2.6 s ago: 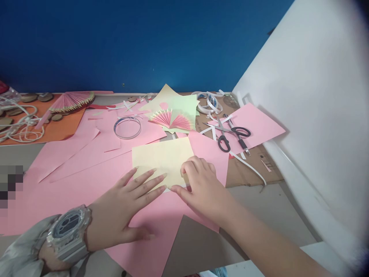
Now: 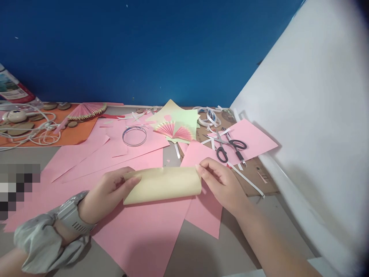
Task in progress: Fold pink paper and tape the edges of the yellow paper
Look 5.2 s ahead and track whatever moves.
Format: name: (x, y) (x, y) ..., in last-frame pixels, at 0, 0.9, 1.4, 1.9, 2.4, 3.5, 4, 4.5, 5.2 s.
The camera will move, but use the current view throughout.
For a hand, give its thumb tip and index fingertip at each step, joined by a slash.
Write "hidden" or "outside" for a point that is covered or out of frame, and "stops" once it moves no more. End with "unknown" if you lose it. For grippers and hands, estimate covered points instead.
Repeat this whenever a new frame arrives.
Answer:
yellow paper sheet with taped edge: (163, 185) (159, 194) (150, 193) (155, 191) (156, 177) (157, 182) (141, 157) (134, 154) (128, 148)
black-handled scissors: (227, 145) (227, 145) (227, 145) (227, 145) (227, 145) (227, 145) (227, 145) (223, 145) (192, 138)
left hand: (140, 178)/(135, 188) (131, 193)/(141, 192) (134, 197)/(145, 194) (132, 179)/(129, 198) (126, 165)/(124, 182) (146, 185)/(150, 173) (129, 164)/(132, 156) (121, 160)/(125, 152) (113, 156)/(116, 146)
right hand: (199, 166)/(204, 178) (185, 186)/(175, 182) (165, 188)/(167, 187) (174, 178)/(180, 191) (187, 159)/(189, 170) (181, 170)/(182, 172) (223, 145)/(225, 142) (236, 145)/(234, 144) (198, 148)/(187, 147)

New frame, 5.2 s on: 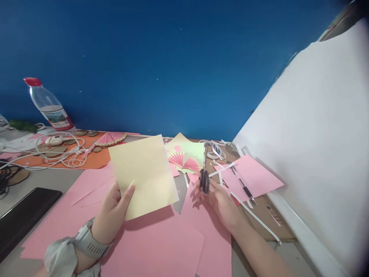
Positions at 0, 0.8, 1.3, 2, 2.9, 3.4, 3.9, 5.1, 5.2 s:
yellow paper sheet with taped edge: (145, 176) (142, 174) (170, 196) (143, 167) (165, 185) (166, 186) (164, 184) (141, 177) (138, 176)
black-handled scissors: (204, 174) (197, 199) (207, 191) (192, 205) (229, 177) (233, 185) hidden (197, 184) (194, 187)
left hand: (134, 184)/(134, 173) (133, 187)/(134, 178) (160, 215)/(166, 214) (144, 189)/(136, 210) (153, 202)/(156, 203) (153, 202)/(154, 208) (150, 200)/(147, 209) (144, 189)/(147, 185) (141, 188)/(145, 185)
right hand: (208, 182)/(198, 180) (191, 219)/(187, 210) (190, 200)/(198, 201) (193, 215)/(185, 226) (231, 181)/(233, 179) (237, 190)/(236, 181) unknown

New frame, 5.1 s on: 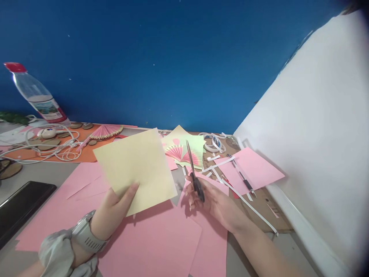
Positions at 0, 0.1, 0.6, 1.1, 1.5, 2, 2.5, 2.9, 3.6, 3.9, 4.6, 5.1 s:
yellow paper sheet with taped edge: (137, 170) (134, 169) (132, 167) (134, 167) (133, 168) (133, 168) (133, 167) (133, 167) (150, 180) (169, 224) (190, 246) (190, 246)
black-handled scissors: (194, 177) (192, 180) (183, 203) (182, 204) (182, 203) (182, 202) (182, 201) (182, 201) (194, 184) (203, 192) (220, 177) (231, 168)
left hand: (140, 182)/(144, 178) (137, 182)/(142, 178) (137, 182)/(141, 178) (139, 182)/(143, 179) (143, 187)/(145, 188) (142, 186)/(145, 185) (141, 187)/(144, 183) (141, 187)/(144, 181) (145, 196)/(154, 191) (137, 187)/(146, 182) (143, 186)/(148, 170) (143, 188)/(148, 176)
right hand: (202, 181)/(189, 178) (199, 184)/(186, 181) (184, 216)/(182, 217) (182, 220)/(186, 219) (182, 211)/(188, 219) (181, 207)/(184, 220) (181, 206)/(182, 219) (181, 207)/(184, 219) (185, 195)/(190, 195) (198, 202)/(200, 200) unknown

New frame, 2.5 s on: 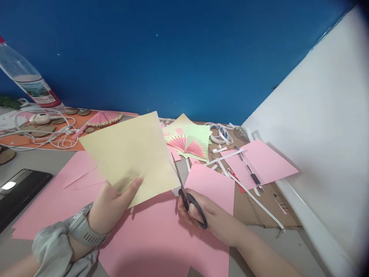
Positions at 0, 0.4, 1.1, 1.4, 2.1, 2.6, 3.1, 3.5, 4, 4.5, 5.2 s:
yellow paper sheet with taped edge: (133, 158) (133, 158) (151, 172) (171, 218) (192, 239) stops
black-handled scissors: (185, 194) (185, 194) (198, 177) (207, 184) (226, 171) (239, 161) (246, 168) stops
thin roll of double-sided tape: hidden hidden hidden (147, 147) (147, 147) (147, 147) (153, 153) (191, 187) (193, 190) (192, 186) (178, 192)
left hand: (141, 179)/(145, 175) (141, 179)/(145, 173) (146, 189)/(155, 183) (137, 180)/(147, 174) (144, 177)/(149, 160) (143, 179)/(149, 167) (160, 161)/(157, 163) (188, 216)/(197, 194) (185, 208)/(201, 203) (197, 221)/(199, 194) (190, 209)/(206, 208)
right hand: (186, 201)/(185, 214) (185, 202)/(188, 214) (189, 189)/(195, 189) (203, 196)/(205, 194) unknown

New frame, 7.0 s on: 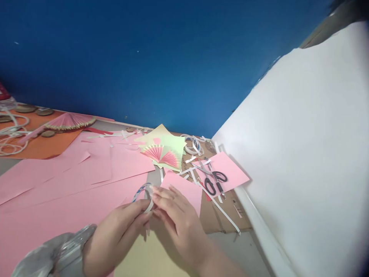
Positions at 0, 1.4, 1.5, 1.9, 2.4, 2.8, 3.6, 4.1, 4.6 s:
thin roll of double-sided tape: (144, 200) (171, 195) (175, 195) (173, 197) (206, 216) (198, 221) (192, 215) (190, 215) (189, 217)
left hand: (150, 212)/(151, 224) (147, 204)/(158, 200) (138, 191)/(150, 198) (148, 195)/(143, 212) (127, 233)/(117, 252) (124, 233)/(119, 252) (120, 225)/(112, 249) (124, 226)/(116, 242) (126, 239)/(126, 254)
right hand: (162, 210)/(150, 197) (192, 182)/(188, 200) (197, 183)/(193, 199) (192, 190)/(185, 200) (210, 213)/(213, 222) (188, 222)/(193, 233) (181, 223)/(188, 234) (182, 222)/(187, 231) (167, 242)/(164, 208)

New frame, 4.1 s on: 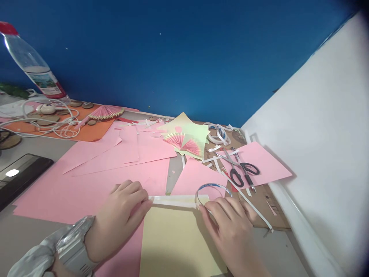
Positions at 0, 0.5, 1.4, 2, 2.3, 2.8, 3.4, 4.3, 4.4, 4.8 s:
yellow paper sheet with taped edge: (176, 235) (176, 235) (176, 235) (176, 235) (176, 235) (176, 235) (176, 235) (183, 236) (180, 227) (148, 185)
thin roll of double-sided tape: (213, 199) (213, 197) (226, 209) stops
left hand: (150, 199)/(144, 211) (153, 209)/(152, 221) (154, 211)/(151, 195) (157, 221)/(152, 205) (154, 223)/(154, 199) (156, 219)/(157, 202) (163, 231)/(163, 190) (157, 194)/(155, 197) (153, 188)/(148, 194) (130, 162)/(126, 160)
right hand: (204, 206)/(208, 214) (188, 219)/(186, 188) (167, 204)/(166, 216) (164, 207)/(169, 219) (165, 208)/(171, 220) (166, 211)/(168, 218) (182, 192)/(180, 198) (185, 188)/(181, 189) (190, 180)/(187, 182) (196, 176)/(191, 182)

